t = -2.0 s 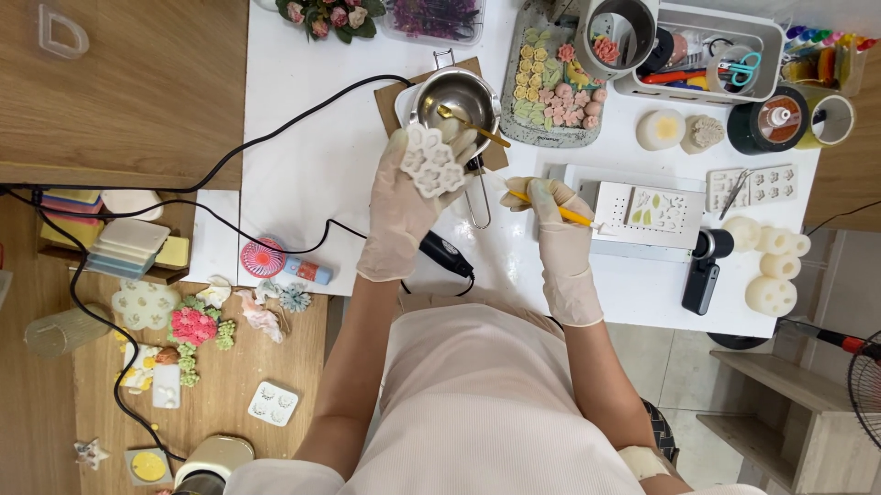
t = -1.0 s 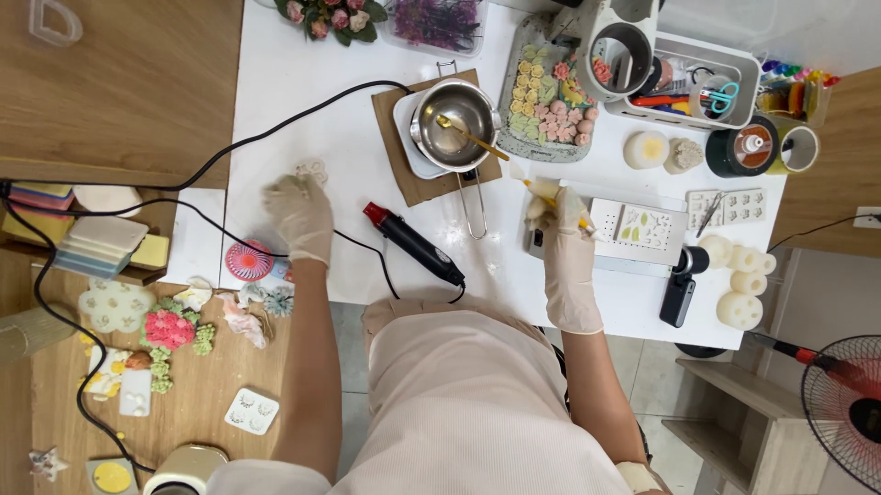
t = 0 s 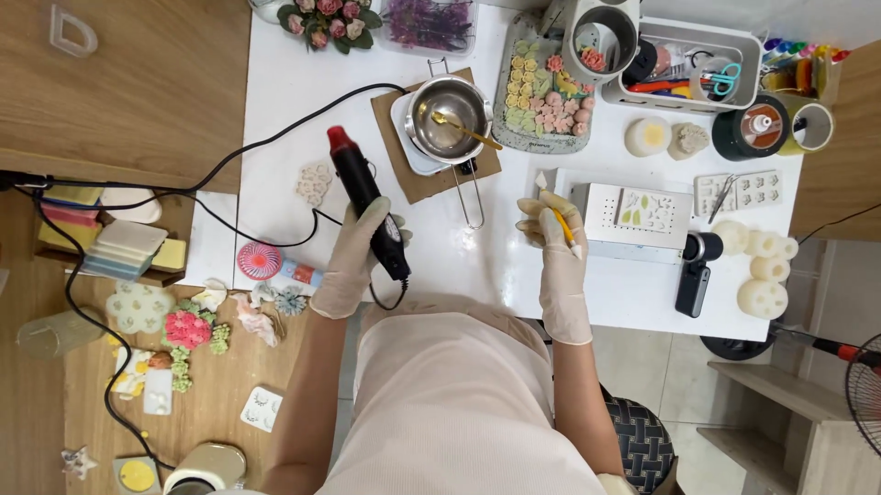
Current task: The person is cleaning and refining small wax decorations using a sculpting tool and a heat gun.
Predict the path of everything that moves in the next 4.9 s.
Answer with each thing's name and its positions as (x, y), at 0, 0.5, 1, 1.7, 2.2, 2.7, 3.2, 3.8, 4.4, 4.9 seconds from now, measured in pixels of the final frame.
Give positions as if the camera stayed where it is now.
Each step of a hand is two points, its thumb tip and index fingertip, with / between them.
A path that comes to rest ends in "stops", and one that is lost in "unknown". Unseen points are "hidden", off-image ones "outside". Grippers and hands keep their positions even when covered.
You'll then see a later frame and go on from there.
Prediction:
black heat gun with red nozzle: (368, 202) hidden hidden (606, 249) (653, 177) (721, 146) (738, 114) (681, 83) (607, 105) (592, 117)
yellow sculpting tool: (562, 221) (513, 176) (482, 155) (475, 159) (479, 159) stops
left hand: (381, 204)/(380, 202) (462, 275)/(462, 199) (445, 242)/(459, 195) (427, 230)/(448, 188) (415, 218)/(445, 186) (436, 215)/(460, 188) (446, 216)/(463, 188) (420, 206)/(453, 182) (407, 208)/(443, 186) (406, 199)/(446, 180)
right hand: (547, 212)/(540, 196) (535, 176)/(512, 173) (501, 156)/(486, 159) (486, 157)/(474, 159) (488, 157)/(487, 161) (489, 153)/(488, 156) (492, 152)/(490, 156) (491, 160)/(492, 165) (489, 160)/(489, 164) (484, 166)/(485, 165)

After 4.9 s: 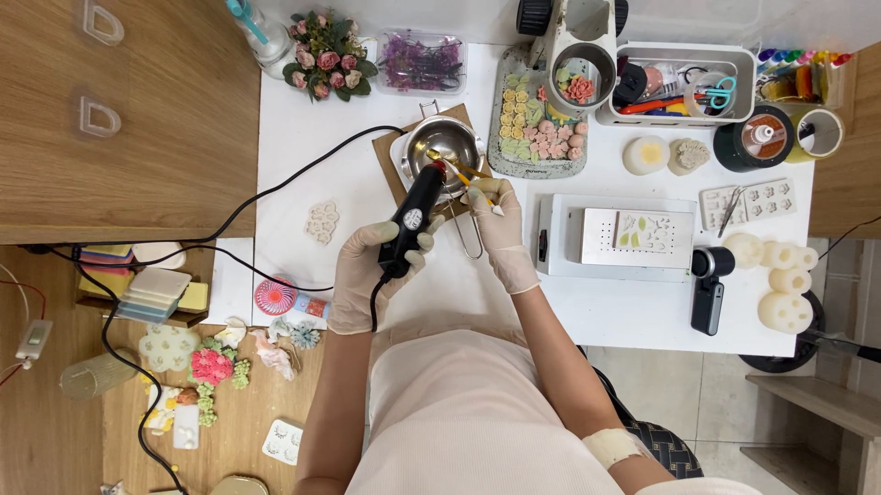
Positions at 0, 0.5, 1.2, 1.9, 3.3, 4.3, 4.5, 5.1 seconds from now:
yellow sculpting tool: (472, 186) (472, 189) (475, 193) (478, 192) (488, 189) stops
right hand: (472, 190)/(474, 189) (470, 191)/(472, 188) (470, 197)/(471, 189) (473, 199)/(473, 189) (489, 185)/(489, 184) stops

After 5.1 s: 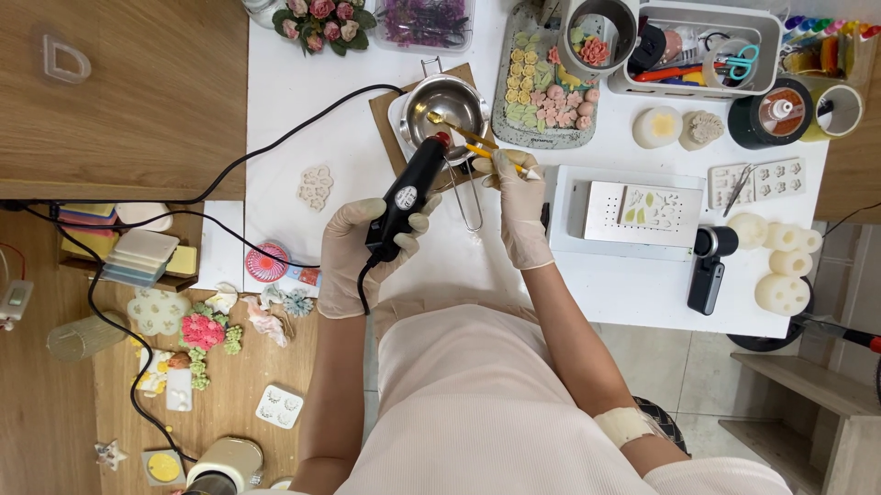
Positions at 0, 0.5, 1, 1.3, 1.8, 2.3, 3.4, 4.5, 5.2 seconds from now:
black heat gun with red nozzle: (407, 195) (416, 203) (419, 204) (415, 191) (414, 188) (423, 174) (420, 178) (405, 169) (411, 176)
yellow sculpting tool: (493, 157) (493, 158) (492, 157) (495, 157) (501, 157) (510, 134) (505, 150) (512, 147) (516, 152)
left hand: (372, 208)/(427, 186) (381, 214)/(434, 194) (383, 212)/(435, 195) (383, 201)/(436, 187) (378, 195)/(434, 184) (391, 175)/(435, 171) (389, 175)/(443, 178) (364, 174)/(427, 166) (368, 180)/(429, 170)
right hand: (499, 151)/(500, 156) (495, 152)/(492, 156) (495, 152)/(493, 155) (494, 150)/(495, 153) (502, 149)/(502, 153) (503, 132)/(504, 130) (507, 148)/(504, 148) (515, 149)/(516, 148) (530, 142)/(523, 149)

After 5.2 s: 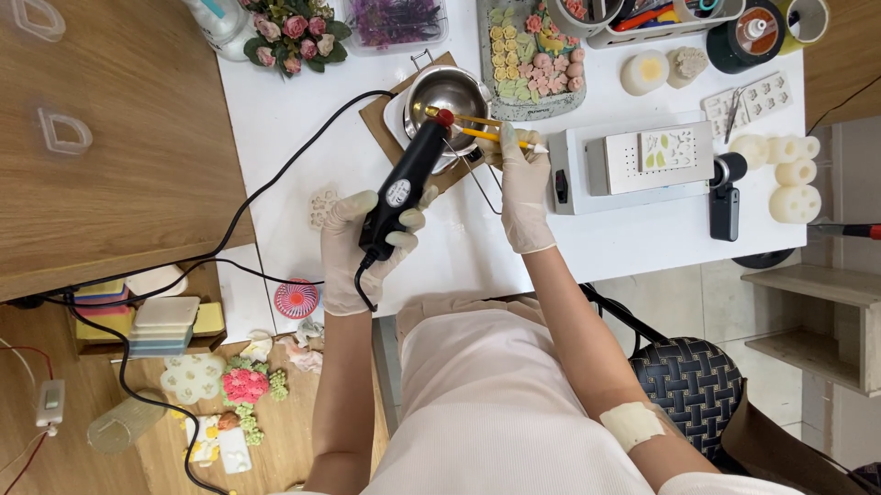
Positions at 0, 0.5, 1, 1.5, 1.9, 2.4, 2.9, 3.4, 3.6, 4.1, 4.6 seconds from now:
black heat gun with red nozzle: (405, 186) (433, 200) (433, 192) (434, 189) (441, 183) (446, 181) (447, 173) (439, 177) (429, 179) (426, 188) (470, 205)
yellow sculpting tool: (496, 138) (507, 133) (508, 128) (508, 127) (510, 128) (505, 126) (507, 121) (509, 120) (507, 118) (516, 123) (530, 127)
left hand: (365, 199)/(419, 175) (394, 214)/(446, 187) (402, 208)/(453, 181) (402, 206)/(451, 178) (409, 201)/(460, 172) (414, 197)/(463, 169) (412, 189)/(462, 162) (405, 195)/(458, 170) (398, 199)/(449, 172) (395, 207)/(443, 177) (458, 221)/(475, 187)
right hand: (507, 124)/(500, 133) (511, 119)/(509, 126) (517, 116)/(516, 125) (516, 117)/(517, 125) (518, 116)/(519, 126) (514, 112)/(511, 118) (517, 108)/(511, 114) (516, 105)/(512, 113) (517, 103)/(515, 119) (529, 109)/(525, 120) (546, 114)/(543, 127)

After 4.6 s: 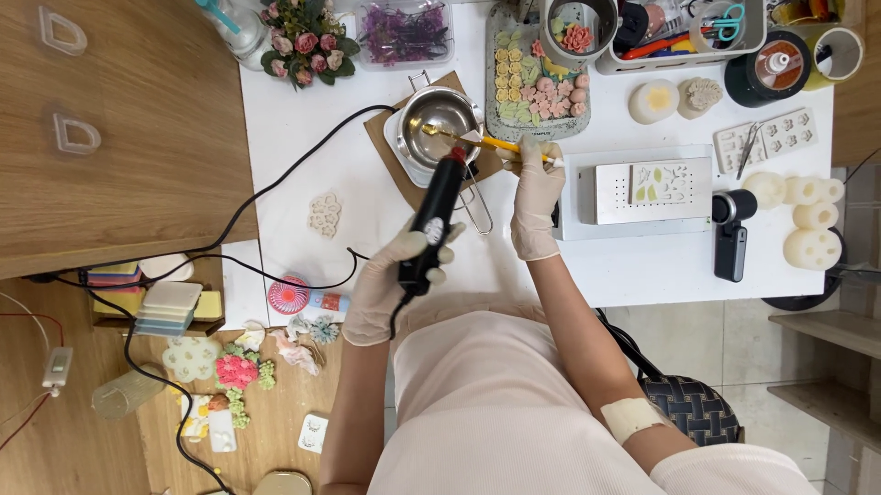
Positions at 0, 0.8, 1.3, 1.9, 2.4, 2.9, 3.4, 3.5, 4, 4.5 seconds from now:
black heat gun with red nozzle: (432, 220) (500, 211) (507, 211) stops
yellow sculpting tool: (512, 147) (565, 163) (559, 163) (551, 160) stops
left hand: (414, 235)/(443, 202) (536, 231)/(479, 199) (545, 224)/(492, 191) (546, 224)/(503, 184) (550, 226)/(491, 186) (549, 227)/(492, 186) (552, 228)/(487, 196) (553, 229)/(489, 196) (557, 232)/(493, 191) (561, 237)/(494, 190)
right hand: (528, 135)/(525, 149) (568, 154)/(553, 151) (561, 157)/(548, 153) (548, 155)/(537, 157) (548, 156)/(536, 158) (548, 157)/(537, 160) stops

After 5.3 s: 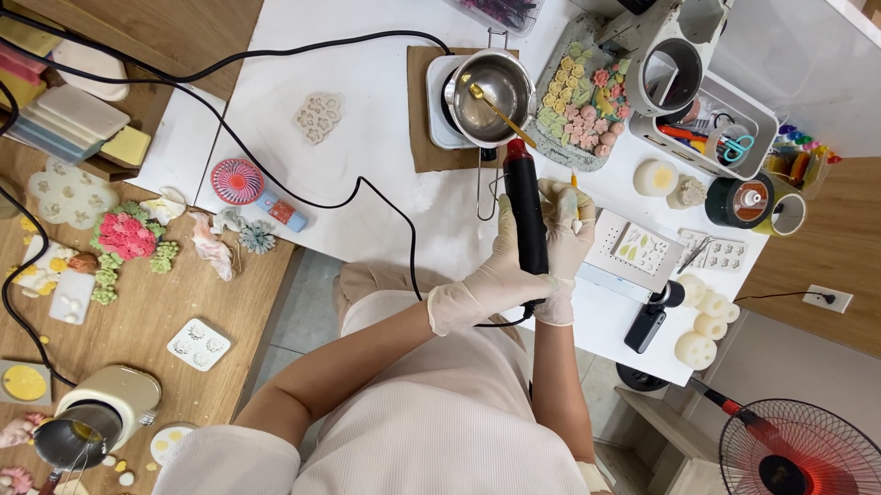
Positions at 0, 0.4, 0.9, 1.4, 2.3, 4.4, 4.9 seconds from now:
black heat gun with red nozzle: (527, 220) (515, 217) (380, 134) (363, 133) stops
yellow sculpting tool: (574, 195) (573, 192) (585, 207) (420, 163) (315, 104) (431, 190) (431, 190)
left hand: (557, 281)/(500, 191) (547, 256)/(496, 181) (398, 188)/(357, 134) (371, 182)/(346, 135) (315, 159)/(312, 148) unknown
right hand: (569, 194)/(558, 189) (570, 191)/(557, 185) (582, 204)/(576, 194) (415, 214)/(409, 188) (319, 160)/(321, 128) (671, 281)/(692, 262) (669, 278)/(691, 258)

